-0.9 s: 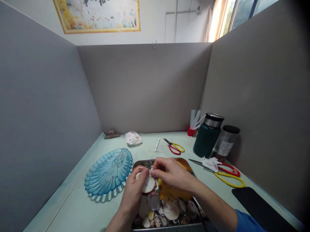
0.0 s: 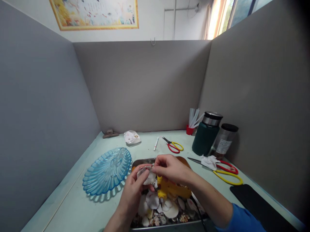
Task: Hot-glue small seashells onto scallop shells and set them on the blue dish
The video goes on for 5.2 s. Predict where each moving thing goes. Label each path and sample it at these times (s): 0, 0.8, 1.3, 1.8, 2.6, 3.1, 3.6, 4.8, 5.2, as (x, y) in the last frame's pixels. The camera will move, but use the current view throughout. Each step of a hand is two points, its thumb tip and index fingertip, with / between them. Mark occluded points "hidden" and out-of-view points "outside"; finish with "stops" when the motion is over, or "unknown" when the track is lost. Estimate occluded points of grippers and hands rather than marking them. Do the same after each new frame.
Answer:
white scallop shell: (147, 177) (146, 179) (145, 180) (145, 181) (144, 180) (144, 182) (144, 182) (146, 181) (148, 179)
left hand: (149, 170)/(151, 167) (148, 168)/(150, 169) (149, 170)/(148, 171) (147, 168)/(148, 172) (139, 165)/(148, 167) (146, 167)/(146, 172) (146, 168)/(146, 174) (149, 170)/(149, 173) (146, 167)/(150, 166)

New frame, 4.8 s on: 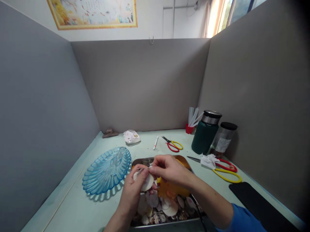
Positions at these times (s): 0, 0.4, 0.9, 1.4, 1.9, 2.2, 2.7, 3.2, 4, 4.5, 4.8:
white scallop shell: (146, 180) (148, 178) (150, 180) (152, 176) (150, 173) (152, 176) (151, 172) (150, 177) (149, 180) (147, 178) (147, 175)
left hand: (149, 168)/(149, 172) (146, 166)/(150, 164) (149, 169)/(149, 169) (150, 169)/(148, 167) (147, 168)/(146, 164) (148, 168)/(148, 166) (151, 170)/(150, 162) (152, 170)/(152, 168) (149, 172)/(148, 173) (147, 169)/(148, 167) (148, 168)/(148, 166)
right hand: (151, 170)/(154, 172) (151, 167)/(154, 168) (152, 167)/(154, 167) (153, 162)/(156, 165) (156, 168)/(158, 171) (152, 169)/(157, 171) (154, 165)/(157, 169) (153, 164)/(152, 168) (153, 169)/(155, 171) (153, 165)/(155, 170) (152, 165)/(155, 170)

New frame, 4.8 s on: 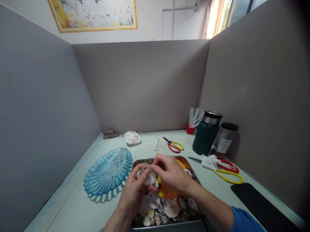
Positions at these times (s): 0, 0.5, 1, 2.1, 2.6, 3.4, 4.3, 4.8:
left hand: (149, 169)/(149, 167) (143, 166)/(149, 168) (141, 165)/(148, 170) (148, 170)/(147, 172) (150, 169)/(149, 171) (146, 167)/(149, 169) (147, 168)/(146, 173) (150, 169)/(149, 173)

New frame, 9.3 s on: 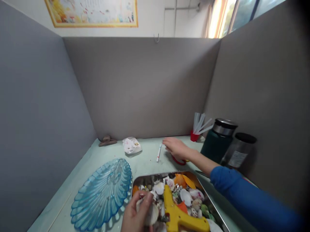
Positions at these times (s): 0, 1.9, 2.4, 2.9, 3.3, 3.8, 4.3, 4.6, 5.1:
white scallop shell: (149, 213) (155, 212) (154, 218) (148, 215) (153, 197) (160, 198) (158, 198) stops
left hand: (152, 192)/(151, 200) (159, 196)/(157, 197) (160, 204)/(157, 202) (142, 193)/(144, 186) (157, 184)/(158, 184) (163, 190)/(163, 184) (164, 192)/(161, 186) (164, 191)/(160, 188) (164, 191)/(160, 190)

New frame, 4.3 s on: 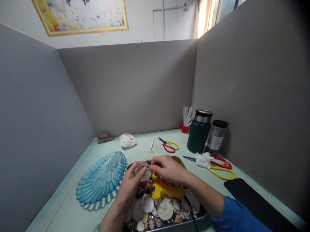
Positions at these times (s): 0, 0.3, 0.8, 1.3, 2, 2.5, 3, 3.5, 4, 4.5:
white scallop shell: (144, 173) (144, 174) (144, 174) (144, 174) (145, 176) (144, 175) (145, 175) (137, 170) (135, 169) (135, 167)
yellow hot glue gun: (163, 189) (163, 189) (163, 189) (163, 189) (163, 189) (163, 189) (163, 189) (159, 186) (164, 145) (157, 156)
left hand: (148, 168)/(148, 165) (148, 167)/(147, 167) (148, 167)/(147, 168) (148, 166)/(147, 167) (148, 168)/(147, 168) (148, 168)/(146, 169) (149, 167)/(148, 167) (139, 162)/(139, 161) (137, 161)/(136, 162) (138, 161)/(136, 160)
right hand: (151, 167)/(153, 172) (150, 168)/(153, 173) (150, 167)/(153, 172) (150, 167)/(152, 171) (151, 169)/(153, 174) (151, 169)/(154, 174) (150, 168)/(154, 173) (167, 203)/(166, 183) (162, 155)/(159, 146) (154, 166)/(155, 165)

